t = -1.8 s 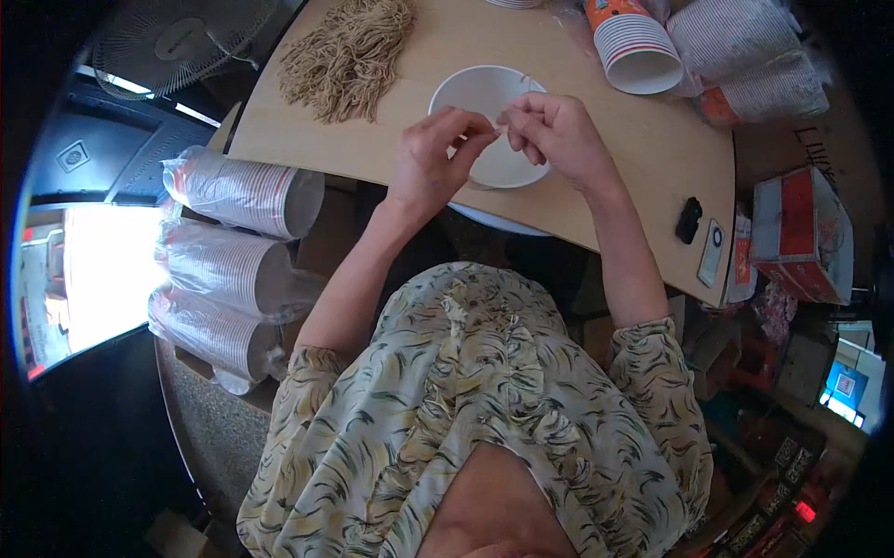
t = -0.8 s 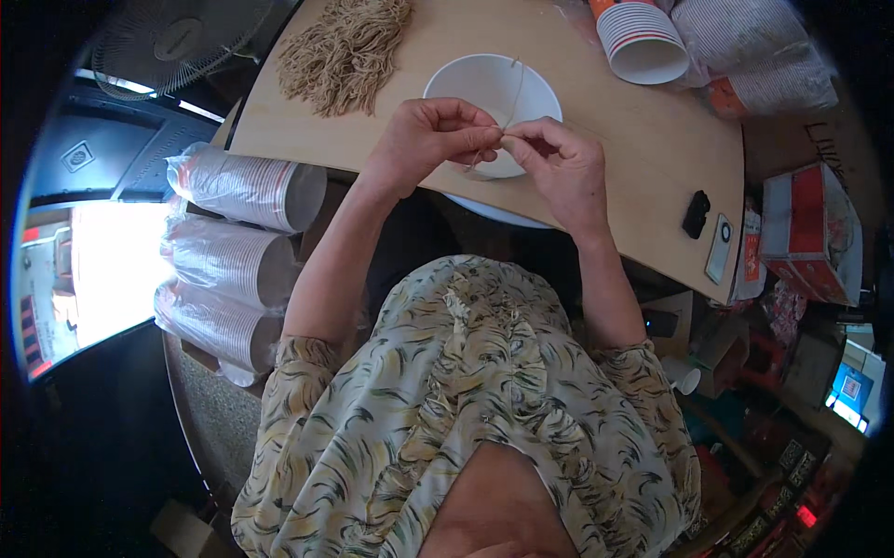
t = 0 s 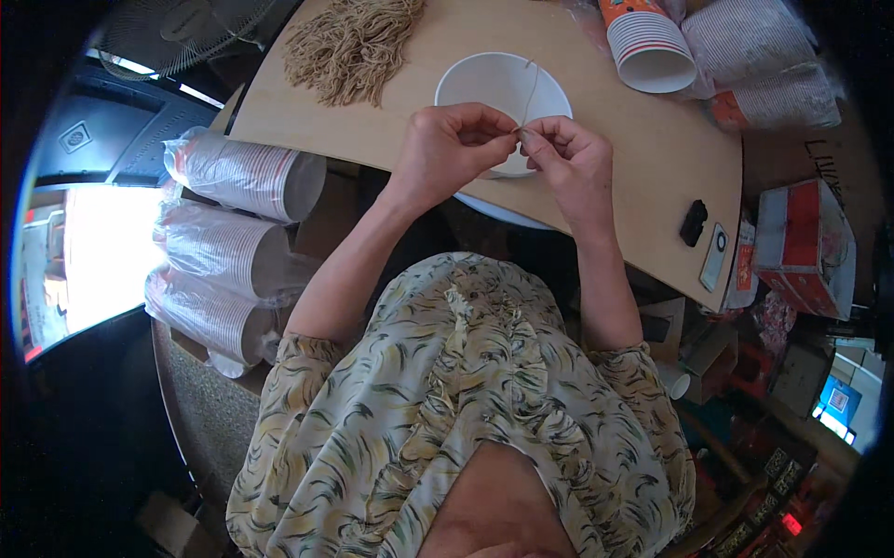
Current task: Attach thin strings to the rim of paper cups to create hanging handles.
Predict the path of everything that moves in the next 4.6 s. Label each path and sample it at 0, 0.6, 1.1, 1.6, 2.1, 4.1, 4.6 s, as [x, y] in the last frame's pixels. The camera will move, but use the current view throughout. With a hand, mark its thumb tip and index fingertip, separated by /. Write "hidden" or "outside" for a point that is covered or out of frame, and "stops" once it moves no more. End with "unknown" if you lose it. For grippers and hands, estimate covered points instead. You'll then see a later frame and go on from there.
right hand: [526, 132]/[520, 136] [543, 121]/[532, 118] [522, 127]/[514, 117] [522, 133]/[519, 128] [526, 128]/[517, 123] [531, 126]/[523, 125] [534, 117]/[525, 119]

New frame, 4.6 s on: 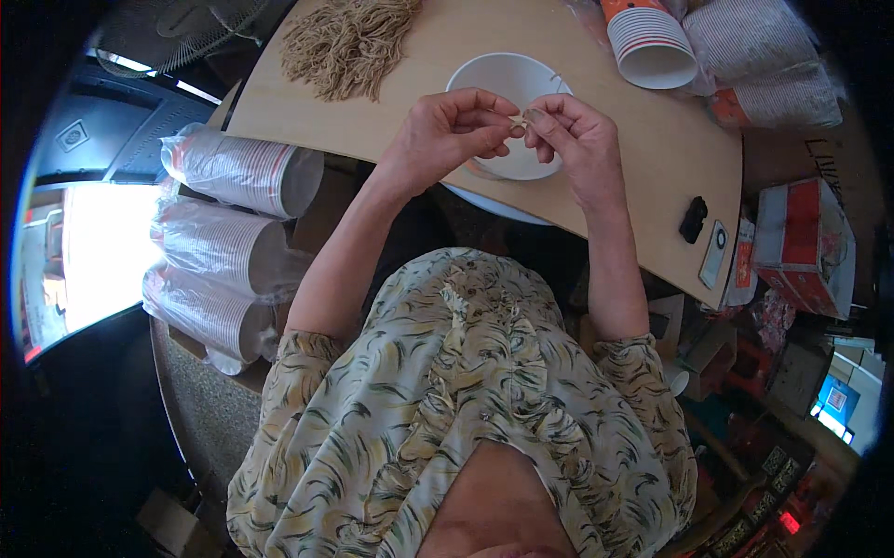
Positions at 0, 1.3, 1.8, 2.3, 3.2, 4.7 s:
orange paper cup: [510, 114] [522, 147] [527, 187] [530, 53] hidden hidden
thin beige string: [520, 121] [573, 128] [417, 228] [397, 132] hidden hidden
left hand: [506, 129]/[509, 113] [459, 140]/[455, 104] [445, 106]/[459, 89] [407, 74]/[412, 52] [458, 127]/[459, 119] [659, 49]/[664, 39]
right hand: [533, 111]/[524, 113] [610, 141]/[606, 127] [655, 166]/[609, 117] [626, 59]/[601, 30] unknown

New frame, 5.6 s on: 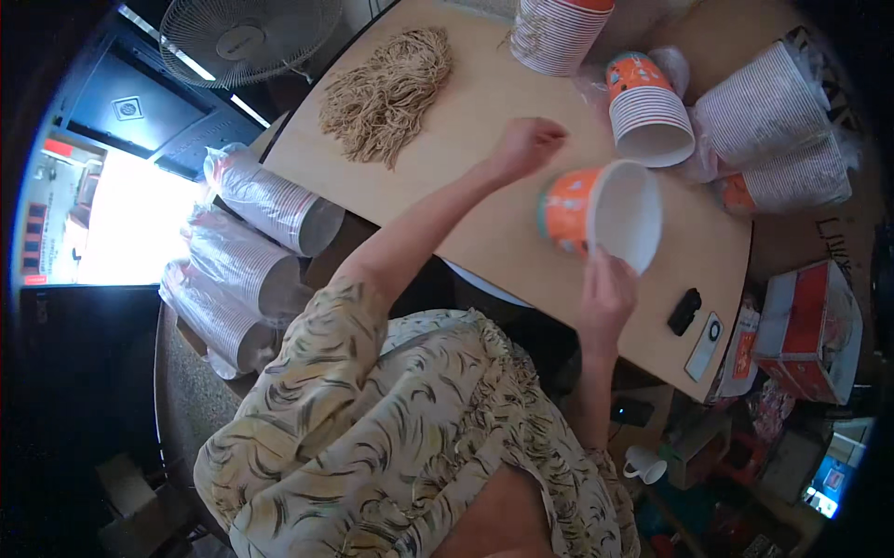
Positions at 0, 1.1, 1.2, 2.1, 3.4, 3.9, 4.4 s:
orange paper cup: [603, 213] [542, 197] stops
thin beige string: hidden hidden hidden hidden [508, 289] [504, 306] [482, 278]
left hand: [561, 139]/[562, 130] [451, 93]/[448, 88] [454, 84]/[451, 79] [411, 104]/[413, 101] [499, 291]/[506, 272] [416, 155]/[412, 155] [441, 235]/[448, 222]
right hand: [593, 259]/[594, 244] [489, 277]/[496, 256] [488, 272]/[497, 249] [489, 280]/[487, 268] [507, 309]/[501, 307] [506, 289]/[499, 292] [495, 277]/[487, 278]

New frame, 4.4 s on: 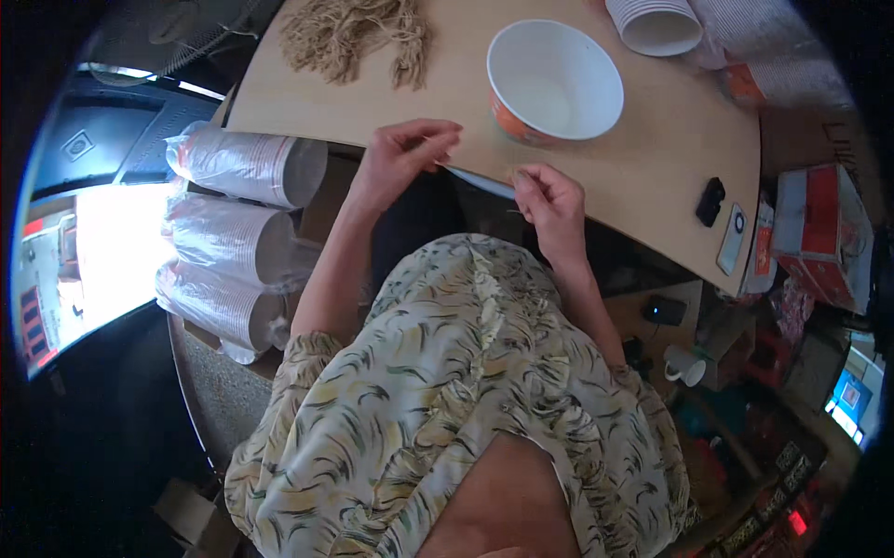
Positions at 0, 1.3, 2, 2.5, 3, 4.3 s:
orange paper cup: [553, 84] [553, 84] [553, 84] [555, 117] [540, 125] [507, 80]
thin beige string: [500, 180] [523, 192] [575, 216] [607, 150] [575, 118] [578, 139]
left hand: [445, 141]/[449, 126] [523, 172]/[508, 203] [499, 112]/[513, 100] [519, 116]/[518, 115] [500, 123]/[506, 117] [517, 125]/[521, 107]
right hand: [516, 176]/[506, 178] [529, 200]/[533, 189] [575, 196]/[568, 196] [615, 164]/[620, 159] [577, 126]/[583, 119] [578, 148]/[575, 146]

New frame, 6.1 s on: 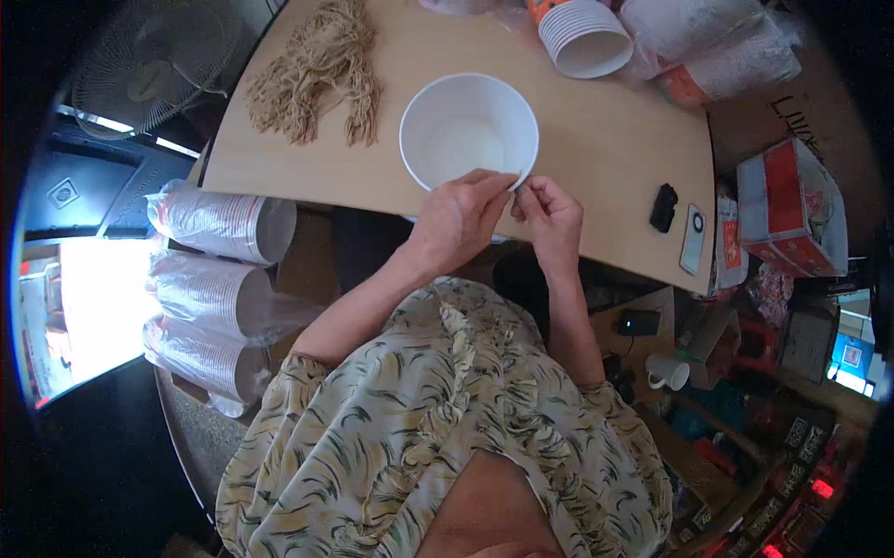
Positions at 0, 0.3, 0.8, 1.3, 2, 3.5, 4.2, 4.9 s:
orange paper cup: [469, 135] [482, 130] [486, 127] [473, 121] [451, 124] stops
thin beige string: [514, 194] [523, 185] [518, 187] [524, 171] [557, 169] [543, 160] [531, 167] [522, 149]
left hand: [504, 196]/[512, 179] [512, 192]/[517, 180] [506, 191]/[510, 178] [499, 180]/[493, 174] [560, 154]/[554, 174] [522, 166]/[530, 160] [518, 171]/[522, 155] [506, 149]/[509, 145]
right hand: [521, 183]/[516, 185] [531, 184]/[536, 178] [524, 178]/[523, 180] [548, 159]/[543, 165] [575, 163]/[567, 164] [557, 157]/[555, 159] [533, 159]/[537, 167] [529, 169]/[536, 156]

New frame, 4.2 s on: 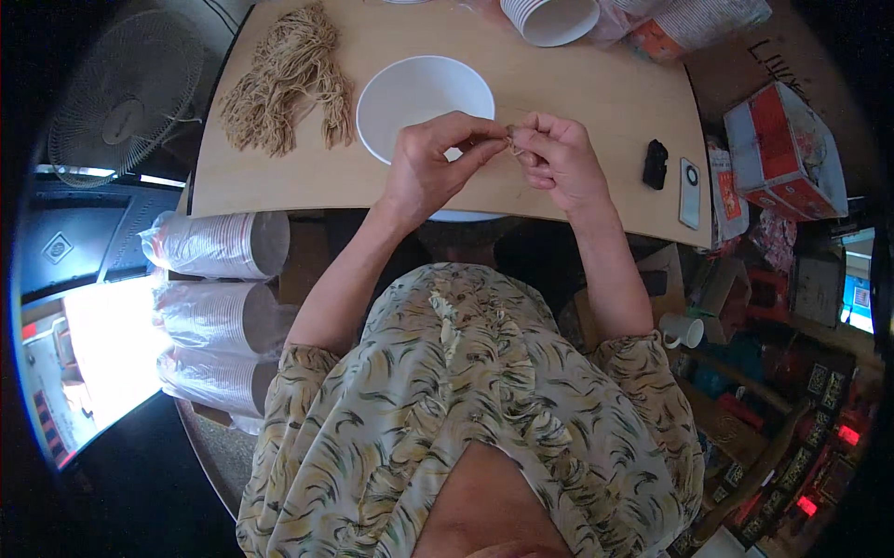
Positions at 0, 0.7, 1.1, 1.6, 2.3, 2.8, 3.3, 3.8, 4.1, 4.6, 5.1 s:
thin beige string: [511, 139] [500, 123] [502, 124] [501, 129] [511, 137] [506, 139] [504, 135] [502, 145] stops
left hand: [498, 145]/[500, 129] [483, 126]/[486, 121] [489, 128]/[492, 125] [489, 133]/[491, 127] [501, 146]/[499, 134] [494, 140]/[494, 136] [493, 147]/[494, 139] [491, 149]/[490, 140] [492, 148]/[491, 141] [491, 149]/[490, 139] [480, 152]/[496, 118]
right hand: [513, 131]/[518, 139] [510, 142]/[515, 128] [503, 139]/[507, 130] [508, 136]/[509, 132] [514, 136]/[509, 141] [520, 129]/[509, 130] [513, 134]/[502, 129] [508, 144]/[503, 144] [516, 137]/[504, 138] stops

